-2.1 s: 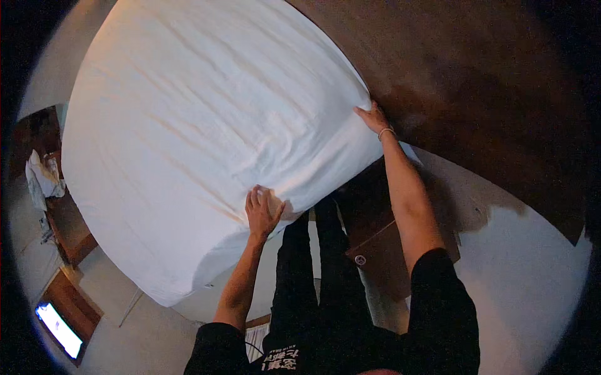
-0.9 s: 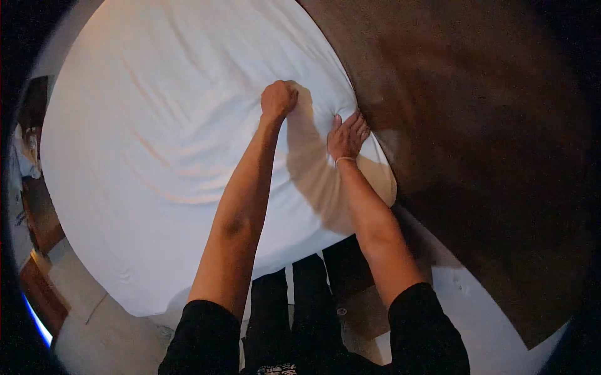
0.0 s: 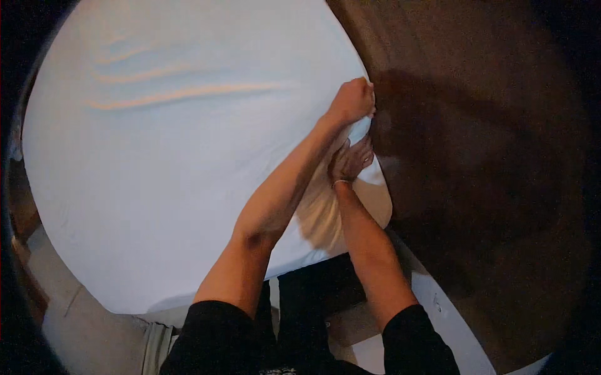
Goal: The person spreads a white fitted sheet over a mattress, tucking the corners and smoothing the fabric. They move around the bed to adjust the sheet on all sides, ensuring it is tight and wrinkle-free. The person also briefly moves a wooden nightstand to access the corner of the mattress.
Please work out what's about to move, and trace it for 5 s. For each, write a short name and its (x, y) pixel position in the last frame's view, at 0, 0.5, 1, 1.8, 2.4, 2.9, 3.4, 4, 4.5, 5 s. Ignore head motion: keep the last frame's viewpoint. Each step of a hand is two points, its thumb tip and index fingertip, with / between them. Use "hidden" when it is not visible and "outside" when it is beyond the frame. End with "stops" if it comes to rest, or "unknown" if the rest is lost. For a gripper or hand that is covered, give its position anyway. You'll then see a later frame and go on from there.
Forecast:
white fitted sheet: (193, 145) (180, 172) (193, 177) (178, 189) (178, 183) (168, 174) (160, 154) (135, 128) (139, 109) (137, 113)
left hand: (377, 89)/(367, 97) (308, 199)/(286, 203) (293, 240)/(285, 239) (297, 258)/(285, 254) (301, 266)/(298, 264) (248, 175)/(219, 135) (252, 178)/(224, 134) (248, 178)/(222, 144) (194, 88)/(201, 103) (223, 65)/(220, 84)
right hand: (347, 140)/(368, 136) (344, 138)/(361, 127) (380, 213)/(379, 215) (364, 213)/(372, 206) (336, 160)/(364, 149) (336, 149)/(355, 138) (324, 128)/(345, 112) (269, 70)/(311, 46) (271, 58)/(313, 47) (273, 60)/(313, 49)

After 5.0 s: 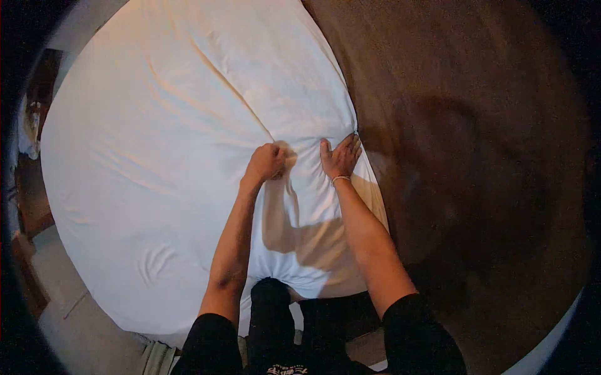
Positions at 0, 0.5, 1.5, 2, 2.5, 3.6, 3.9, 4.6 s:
white fitted sheet: (202, 164) (215, 174) (213, 153) (215, 170) (220, 182) (203, 173) (193, 154) (189, 127)
left hand: (288, 146)/(281, 159) (312, 116)/(315, 129) (348, 103)/(345, 98) (352, 107)/(348, 98) (351, 149)/(349, 136) (259, 127)/(220, 106) (270, 141)/(230, 118) unknown
right hand: (323, 141)/(355, 135) (325, 144)/(353, 133) (312, 151)/(351, 135) (336, 136)/(347, 127) (341, 167)/(361, 155) (318, 117)/(343, 103) (321, 114)/(350, 108) (300, 64)/(309, 63)

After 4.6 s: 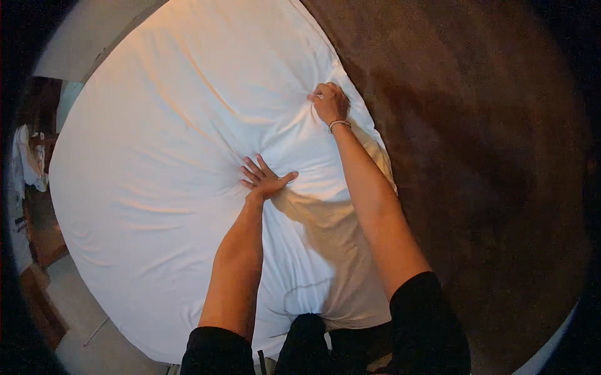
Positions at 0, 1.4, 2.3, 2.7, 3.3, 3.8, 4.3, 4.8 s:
white fitted sheet: (216, 173) (218, 162) (224, 163) (223, 168) (225, 167) (225, 169) (224, 168) (218, 171)
right hand: (311, 97)/(319, 95) (321, 79)/(328, 80) (362, 90)/(369, 86) (324, 96)/(340, 100) (342, 131)/(360, 116) (329, 93)/(337, 105) (307, 94)/(336, 82) (310, 79)/(336, 78)

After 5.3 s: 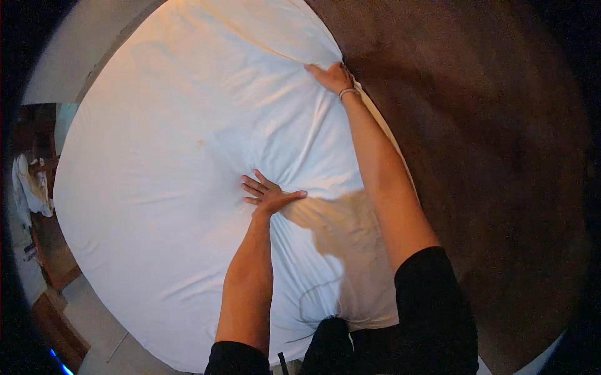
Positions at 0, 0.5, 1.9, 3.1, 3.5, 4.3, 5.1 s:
white fitted sheet: (227, 178) (229, 181) (229, 178) (229, 175) (237, 182) (262, 197) (293, 219)
right hand: (307, 68)/(334, 65) (325, 71)/(329, 73) (317, 63)/(334, 63) (303, 63)/(327, 56) (330, 111)/(359, 102) (362, 187)/(386, 177) (368, 221)/(392, 210)

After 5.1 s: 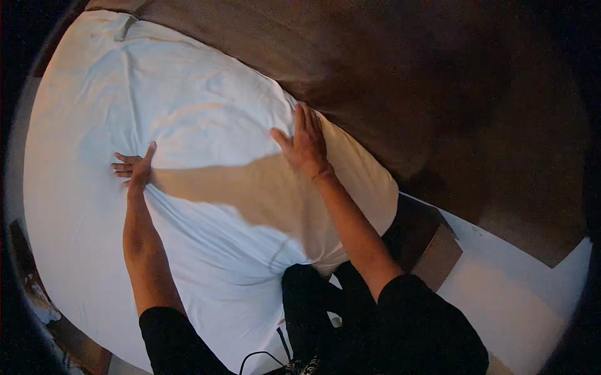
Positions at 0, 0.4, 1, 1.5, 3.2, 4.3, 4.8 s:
white fitted sheet: (174, 178) (179, 185) (195, 224) (199, 237) (199, 222) (186, 208) (177, 244)
left hand: (153, 144)/(115, 158) (149, 156)/(128, 158) (342, 235)/(316, 226) (348, 259)/(344, 253) (315, 284)/(312, 284) (316, 314)/(310, 310) (306, 320)/(297, 314)
right hand: (272, 133)/(300, 106) (287, 136)/(308, 110) (376, 172)/(372, 168) (380, 185)/(374, 187) (370, 186)/(378, 165) (353, 244)/(352, 242) (390, 300)/(388, 301)

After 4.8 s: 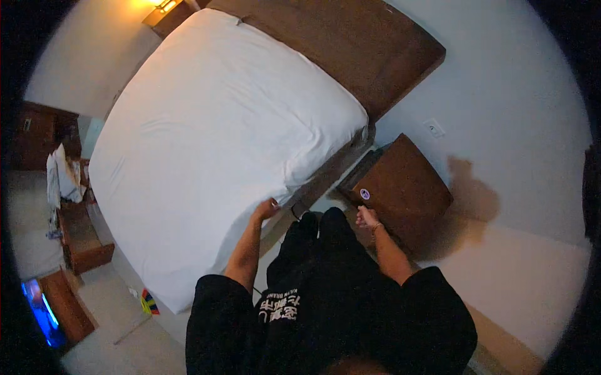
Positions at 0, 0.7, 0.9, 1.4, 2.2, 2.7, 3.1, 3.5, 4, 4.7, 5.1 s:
white fitted sheet: (216, 145) (216, 145) (216, 145) (225, 191) (227, 192) (219, 197) (212, 191) (211, 187) (212, 177) (197, 167) (197, 167)
left hand: (280, 208)/(276, 204) (275, 257)/(270, 256) (256, 247)/(249, 244) (241, 228)/(239, 221) (244, 227)/(243, 225) (245, 236)/(244, 232) (250, 250)/(250, 246) (240, 254)/(240, 247) (232, 257)/(230, 256) (255, 249)/(254, 246) (248, 257)/(244, 254)
right hand: (358, 206)/(359, 213) (349, 226)/(361, 235) (348, 232)/(358, 241) (282, 210)/(284, 215) (287, 198)/(295, 200) (282, 202)/(285, 204) (294, 207)/(297, 210) (285, 197)/(290, 201) (296, 228)/(298, 230) (294, 223)/(296, 223) (328, 240)/(328, 240)

